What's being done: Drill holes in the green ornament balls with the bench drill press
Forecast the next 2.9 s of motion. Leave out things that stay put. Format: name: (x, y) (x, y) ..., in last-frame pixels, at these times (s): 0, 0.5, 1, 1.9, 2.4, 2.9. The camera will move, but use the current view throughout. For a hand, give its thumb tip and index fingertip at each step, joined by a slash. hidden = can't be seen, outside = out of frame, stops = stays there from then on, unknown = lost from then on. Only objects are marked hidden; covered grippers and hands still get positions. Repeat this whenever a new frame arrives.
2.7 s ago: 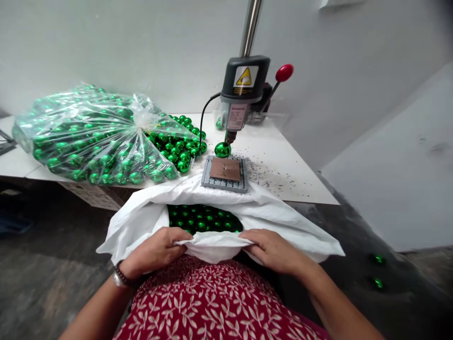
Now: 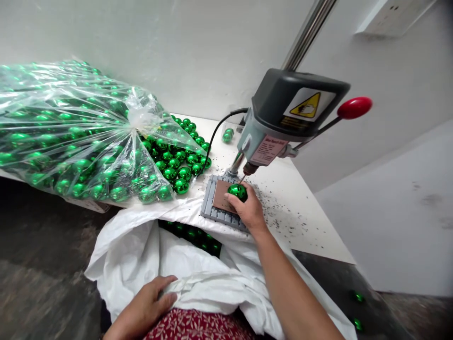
shiny green ornament ball: (237, 194) (237, 195) (233, 217) (205, 259) (198, 262) (196, 253)
left hand: (177, 295)/(177, 278) (179, 290)/(181, 276) (186, 264)/(188, 249) (199, 268)/(199, 239) (192, 252)/(204, 261) (187, 255)/(190, 252)
right hand: (226, 195)/(238, 184) (230, 194)/(239, 186) (224, 224)/(235, 205) (215, 264)/(211, 254) (205, 274)/(205, 252) (202, 268)/(207, 239)

